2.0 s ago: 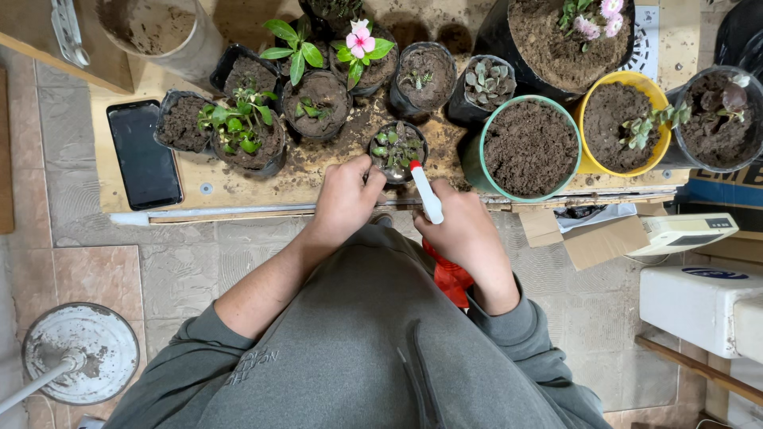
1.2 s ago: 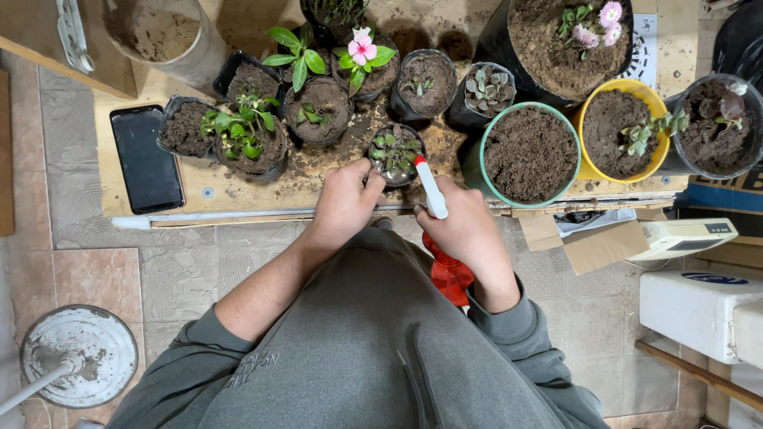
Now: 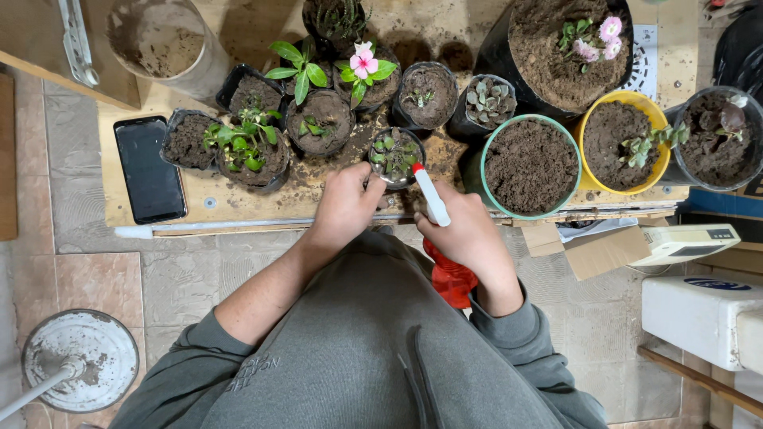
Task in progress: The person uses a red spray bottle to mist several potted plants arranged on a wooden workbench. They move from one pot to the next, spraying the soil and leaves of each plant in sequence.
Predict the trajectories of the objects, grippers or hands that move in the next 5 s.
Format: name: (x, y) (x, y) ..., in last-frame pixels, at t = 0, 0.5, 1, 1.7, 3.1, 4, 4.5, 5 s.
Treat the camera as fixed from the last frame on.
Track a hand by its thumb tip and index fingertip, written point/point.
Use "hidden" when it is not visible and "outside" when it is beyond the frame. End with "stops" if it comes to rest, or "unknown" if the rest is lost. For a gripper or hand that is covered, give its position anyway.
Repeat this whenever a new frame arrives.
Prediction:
red spray bottle with white trigger head: (440, 216) (444, 223) (445, 226) (445, 227) (501, 261) (538, 259) (531, 257) (525, 257)
left hand: (385, 180)/(376, 199) (381, 174)/(375, 195) (382, 171)/(377, 196) (396, 187)/(386, 207) (468, 176)/(465, 182) (484, 191)/(469, 209) (448, 146)/(458, 165) (447, 124)/(458, 142)
right hand: (415, 217)/(426, 205) (417, 222)/(424, 199) (414, 223)/(426, 201) (419, 222)/(427, 192) (468, 253)/(484, 205) (506, 250)/(523, 203) (500, 249)/(513, 202) (493, 249)/(505, 201)

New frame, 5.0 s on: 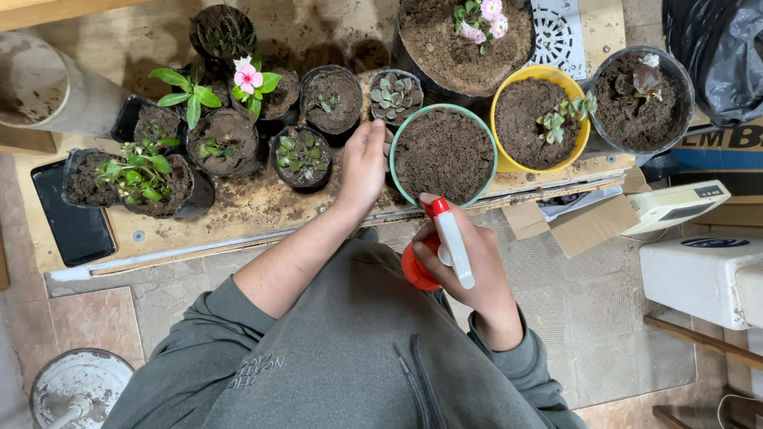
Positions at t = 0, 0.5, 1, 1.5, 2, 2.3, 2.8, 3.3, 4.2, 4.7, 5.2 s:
red spray bottle with white trigger head: (448, 251) (446, 252) (446, 256) (442, 260) (438, 266) (437, 265) (428, 268) (410, 269) (343, 252) (338, 246) (350, 250)
small black pot with gray rosette succulent: (395, 98) (394, 97) (393, 98) (386, 97) (385, 84) (391, 76) (387, 76) (282, 142) (238, 220) (249, 208) (249, 198)
left hand: (373, 124)/(390, 140) (378, 115)/(391, 139) (381, 120)/(393, 139) (376, 126)/(384, 149) (377, 113)/(390, 135) (387, 111)/(398, 136) (375, 107)/(384, 140) (286, 167)/(301, 211) (259, 243)/(264, 272) (264, 233)/(272, 257) (266, 219)/(280, 244)
right hand: (417, 248)/(420, 197) (414, 250)/(418, 199) (414, 254)/(417, 204) (411, 259)/(413, 210) (403, 265)/(405, 215) (403, 265)/(404, 214) (394, 270)/(394, 218) (380, 271)/(375, 222) (322, 260)/(298, 214) (316, 256)/(293, 215) (330, 256)/(319, 222)

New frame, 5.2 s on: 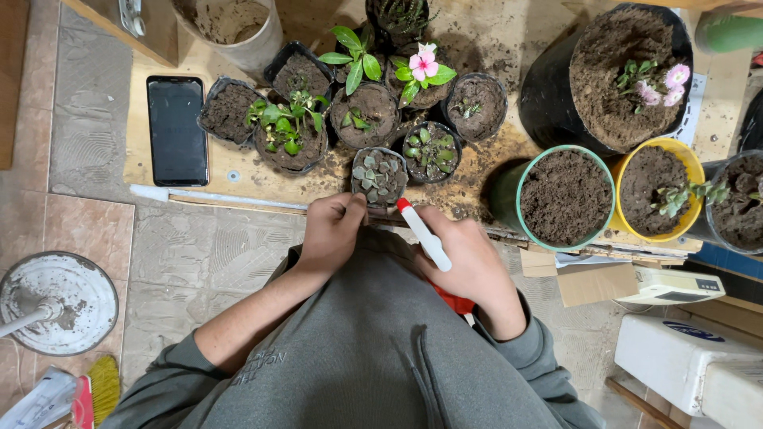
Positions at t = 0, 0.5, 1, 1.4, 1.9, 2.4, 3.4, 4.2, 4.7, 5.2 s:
right hand: (416, 252)/(412, 215) (412, 252)/(413, 221) (411, 249)/(417, 230) (411, 252)/(417, 234) (409, 255)/(405, 220) (410, 250)/(408, 219) (408, 250)/(415, 226) (407, 250)/(412, 227) (405, 250)/(413, 227) (407, 247)/(412, 218)

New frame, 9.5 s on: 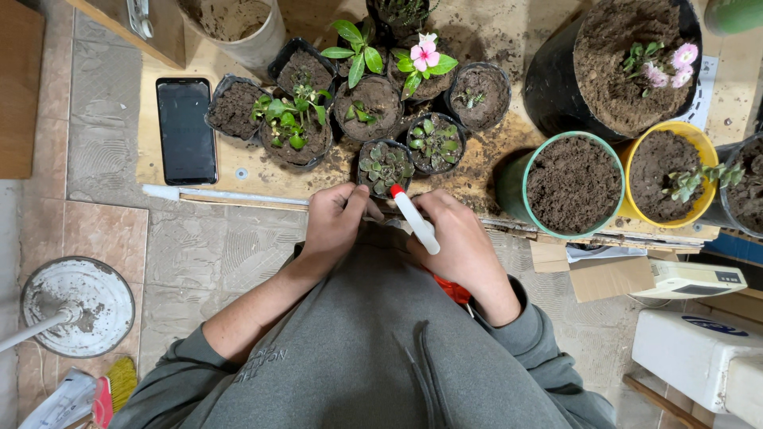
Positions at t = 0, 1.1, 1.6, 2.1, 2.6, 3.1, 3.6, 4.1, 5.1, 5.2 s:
red spray bottle with white trigger head: (427, 240) (428, 236) (428, 232) (426, 232) (430, 236) (432, 238) (431, 230) (437, 226) (432, 228) (432, 230)
left hand: (367, 184)/(372, 216) (368, 185)/(374, 216) (368, 185)/(374, 214) (368, 185)/(376, 213) (371, 199)/(383, 173) (380, 189)/(381, 159) (371, 187)/(374, 160) (365, 186)/(358, 169) stops

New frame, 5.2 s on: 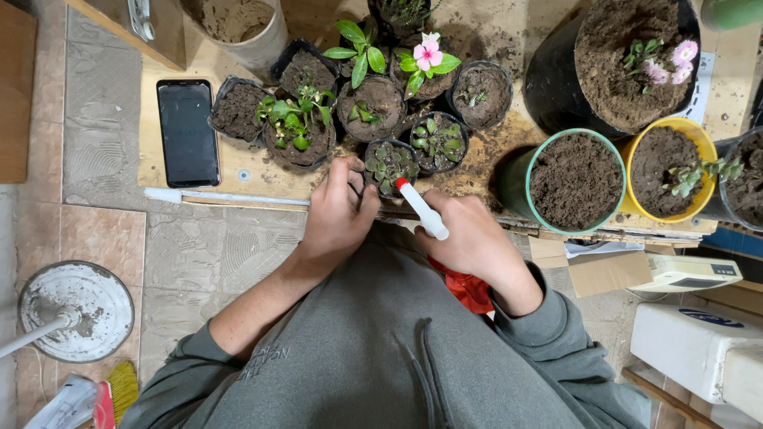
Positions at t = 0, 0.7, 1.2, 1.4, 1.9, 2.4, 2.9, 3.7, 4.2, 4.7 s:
red spray bottle with white trigger head: (435, 229) (439, 232) (438, 231) (442, 231) (436, 235) (433, 234) (429, 237) (432, 248) (437, 249) (446, 250)
small black pot with gray rosette succulent: (391, 168) (390, 169) (390, 168) (389, 168) (389, 168) (383, 170) (383, 174) (358, 167) stops
left hand: (370, 189)/(363, 169) (368, 187)/(362, 170) (367, 187)/(361, 169) (368, 187)/(361, 170) (370, 187)/(361, 186) (366, 191)/(352, 215) (363, 194)/(353, 216) (339, 191)/(346, 209) (348, 189)/(360, 206) (351, 193)/(368, 228)
right hand: (418, 235)/(423, 218) (421, 237)/(426, 219) (420, 235)/(424, 215) (420, 235)/(421, 208) (415, 237)/(415, 208) (416, 238)/(421, 213) (412, 239)/(419, 217) (416, 251)/(411, 212) (420, 253)/(415, 213) (427, 253)/(423, 210)

